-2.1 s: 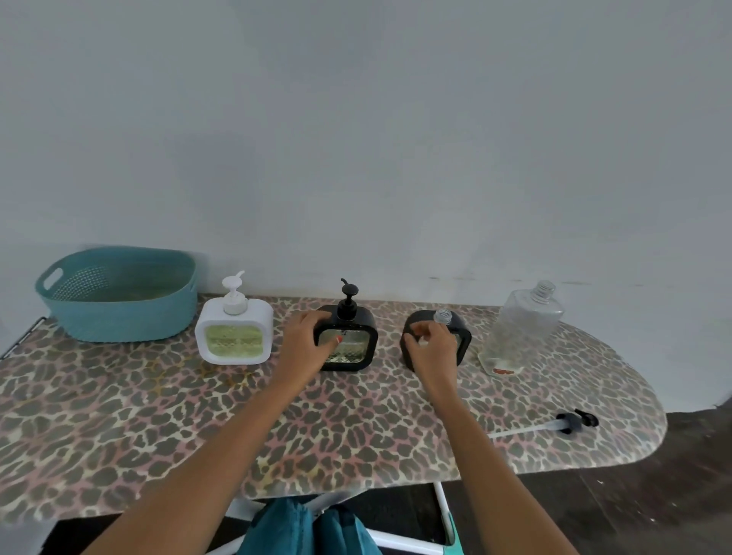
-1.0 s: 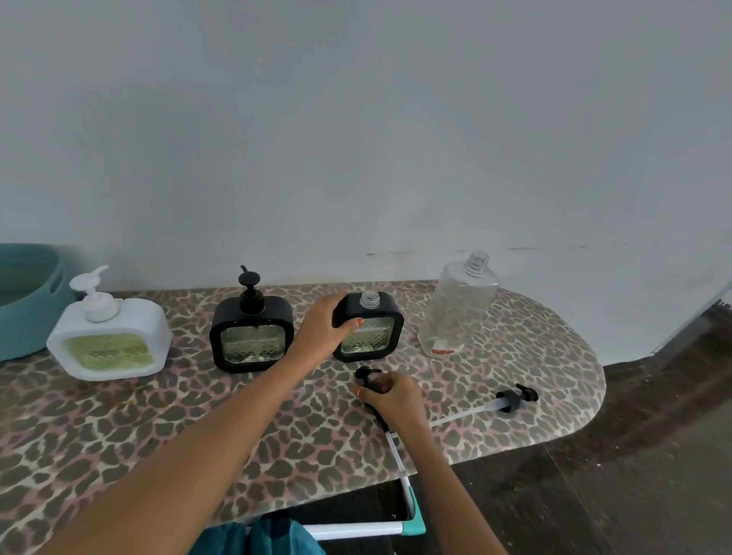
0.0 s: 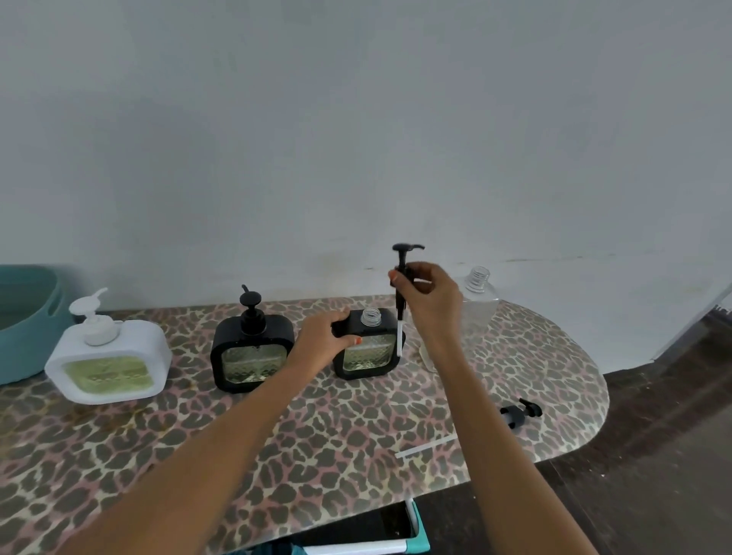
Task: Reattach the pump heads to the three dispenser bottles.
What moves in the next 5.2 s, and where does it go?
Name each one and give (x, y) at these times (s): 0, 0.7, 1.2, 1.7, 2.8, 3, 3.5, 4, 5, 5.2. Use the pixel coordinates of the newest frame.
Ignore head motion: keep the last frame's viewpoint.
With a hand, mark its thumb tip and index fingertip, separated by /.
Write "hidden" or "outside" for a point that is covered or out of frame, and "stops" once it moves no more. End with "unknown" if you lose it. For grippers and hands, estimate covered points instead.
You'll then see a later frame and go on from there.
small black pump head with short tube: (401, 284) (387, 276) (374, 302) stops
right hand: (393, 269)/(403, 265) (380, 276)/(389, 268) (363, 312)/(374, 299) (357, 315)/(377, 295) (350, 317)/(378, 298) (365, 316)/(365, 298) (355, 317)/(374, 295) (351, 315)/(376, 300) (369, 320)/(364, 302) (362, 316)/(374, 307)

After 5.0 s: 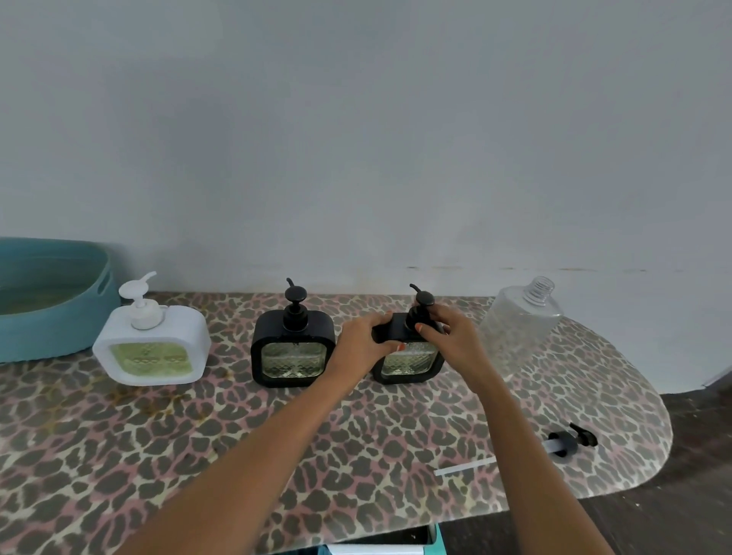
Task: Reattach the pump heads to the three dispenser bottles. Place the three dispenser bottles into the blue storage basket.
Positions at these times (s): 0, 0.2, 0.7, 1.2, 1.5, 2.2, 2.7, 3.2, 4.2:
left hand: (401, 342)/(388, 311) (402, 343)/(388, 310) (401, 342)/(387, 310) (401, 342)/(388, 309) (401, 341)/(388, 309) (402, 342)/(388, 309) (391, 332)/(386, 306) (309, 345)/(314, 319) (130, 341)/(114, 306)
right hand: (416, 325)/(411, 305) (408, 320)/(421, 311) (407, 321)/(415, 309) (406, 319)/(417, 296) (405, 322)/(414, 309) (404, 315)/(419, 309) (418, 326)/(440, 309) (374, 352)/(385, 338) (178, 345)/(209, 309)

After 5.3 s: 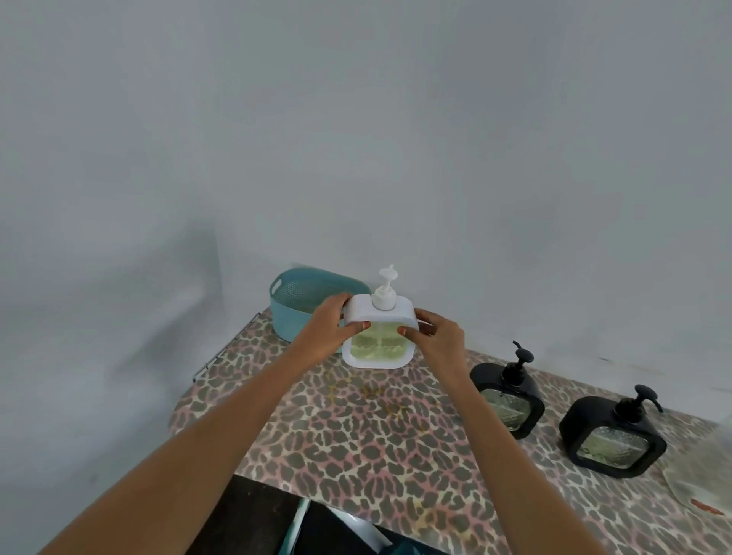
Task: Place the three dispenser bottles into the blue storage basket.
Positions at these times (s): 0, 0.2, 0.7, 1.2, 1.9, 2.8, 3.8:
white square dispenser bottle: (379, 331) (364, 313) (330, 279) (314, 290) (302, 297) (301, 295) (295, 292)
left hand: (367, 321)/(357, 299) (350, 304)/(338, 283) (320, 277)/(301, 255) (310, 293)/(292, 265) (305, 300)/(278, 284) (308, 300)/(285, 279) (492, 397)/(477, 362)
right hand: (402, 328)/(412, 308) (388, 307)/(394, 296) (355, 268)/(356, 265) (334, 275)/(332, 274) (318, 286)/(316, 281) (335, 294)/(335, 282) (530, 394)/(535, 388)

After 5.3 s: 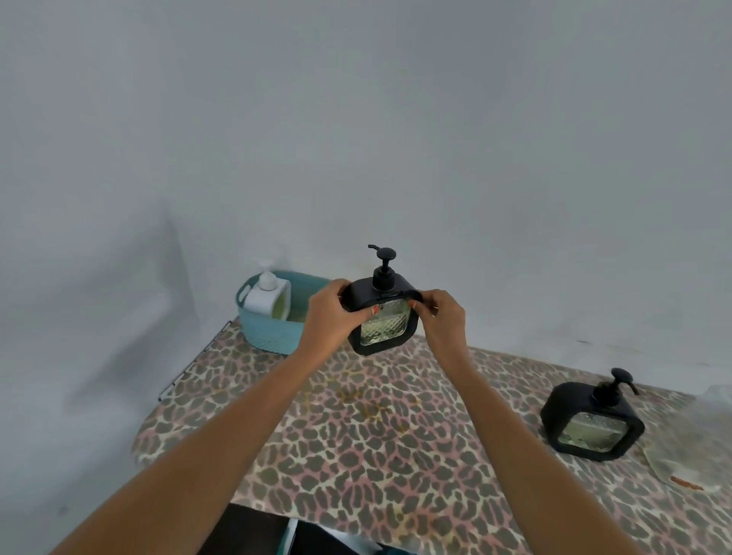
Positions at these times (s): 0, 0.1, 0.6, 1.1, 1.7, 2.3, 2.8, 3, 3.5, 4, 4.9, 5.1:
black square dispenser bottle: (382, 314) (367, 302) (318, 284) (306, 302) (304, 304) (297, 300) (288, 301) stops
black square dispenser bottle: (591, 421) (591, 421) (591, 421) (591, 421) (591, 421) (591, 421) (591, 421) (591, 421) (591, 421) (570, 420) (444, 343) (397, 324)
small black pump head with short tube: (613, 387) (613, 387) (613, 387) (613, 387) (613, 387) (613, 387) (613, 387) (613, 387) (613, 387) (604, 382) (461, 300) (406, 279)
left hand: (375, 307)/(360, 289) (358, 295)/(342, 279) (305, 278)/(287, 263) (301, 299)/(278, 288) (298, 300)/(273, 285) (300, 305)/(289, 292) (384, 333)/(376, 314) (435, 351)/(427, 331) (569, 405)/(551, 374) (576, 410)/(564, 379) (437, 341)/(427, 310) (388, 320)/(375, 292)
right hand: (416, 302)/(415, 299) (398, 288)/(398, 288) (340, 264)/(336, 262) (322, 287)/(318, 284) (316, 293)/(309, 285) (330, 294)/(327, 283) (424, 329)/(424, 320) (485, 349)/(483, 339) (628, 414)/(627, 408) (625, 431)/(615, 420) (484, 342)/(476, 345) (433, 315)/(425, 317)

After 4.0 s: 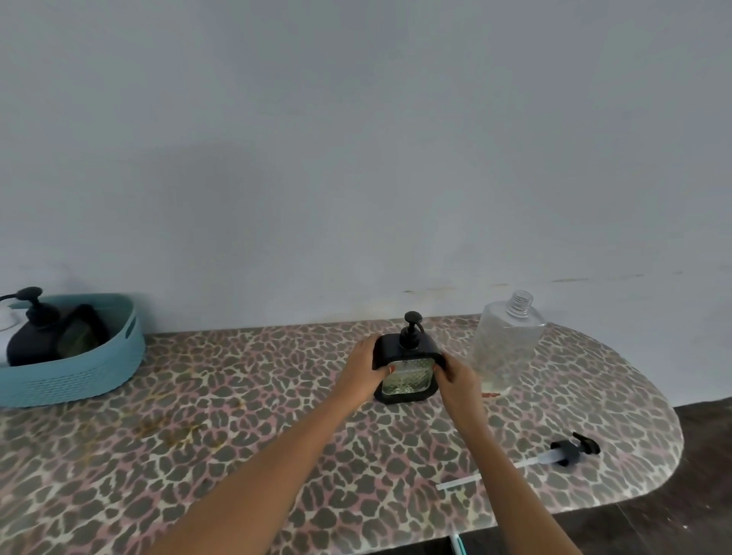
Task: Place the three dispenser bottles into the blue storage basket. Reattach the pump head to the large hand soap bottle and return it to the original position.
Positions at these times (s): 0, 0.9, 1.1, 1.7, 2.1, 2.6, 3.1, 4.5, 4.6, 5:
black square dispenser bottle: (407, 368) (253, 334) (188, 328) (81, 300) (95, 303) (103, 320) (107, 325) (92, 328) stops
small black pump head with short tube: (411, 328) (235, 286) (160, 276) (36, 248) (65, 262) (81, 294) (89, 304) (76, 304) stops
left hand: (393, 362)/(383, 335) (220, 338)/(209, 305) (147, 331)/(132, 299) (44, 304)/(5, 287) (77, 309)/(44, 294) (94, 330)/(61, 328) (94, 331)/(63, 336) (413, 355)/(407, 338) (440, 360)/(430, 336) (502, 346)/(471, 310)
right hand: (437, 367)/(431, 359) (281, 323)/(277, 328) (216, 309)/(212, 313) (110, 269)/(97, 265) (124, 280)/(108, 277) (126, 301)/(115, 295) (136, 306)/(130, 302) (479, 349)/(482, 345) (505, 353)/(516, 347) (502, 360)/(536, 337)

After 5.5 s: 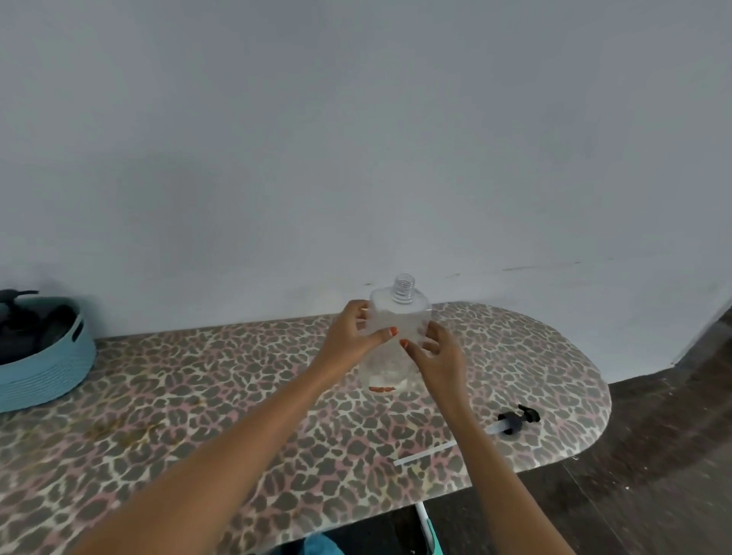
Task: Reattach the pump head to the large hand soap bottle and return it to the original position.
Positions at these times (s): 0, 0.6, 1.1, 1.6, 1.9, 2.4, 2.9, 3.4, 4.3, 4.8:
large clear soap bottle: (393, 338) (271, 393) (272, 393) (274, 394) (273, 394) (270, 393) (268, 392) (262, 393) stops
black pump head with long tube: (500, 426) (500, 426) (500, 426) (497, 427) (485, 406) (413, 214) (301, 234) (273, 325) stops
left hand: (396, 327)/(373, 302) (273, 381)/(257, 343) (268, 391)/(252, 349) (262, 396)/(251, 352) (266, 394)/(253, 351) (270, 390)/(254, 349) (273, 392)/(257, 352) (272, 390)/(255, 349) (273, 391)/(251, 353) (273, 390)/(249, 353)
right hand: (404, 338)/(424, 317) (286, 389)/(313, 362) (428, 382)/(438, 384) (500, 406)/(505, 433) (491, 387)/(491, 404) (412, 190)/(428, 192) (290, 226)/(312, 202) (259, 342)/(269, 315) (250, 340)/(279, 319) (253, 342)/(277, 317)

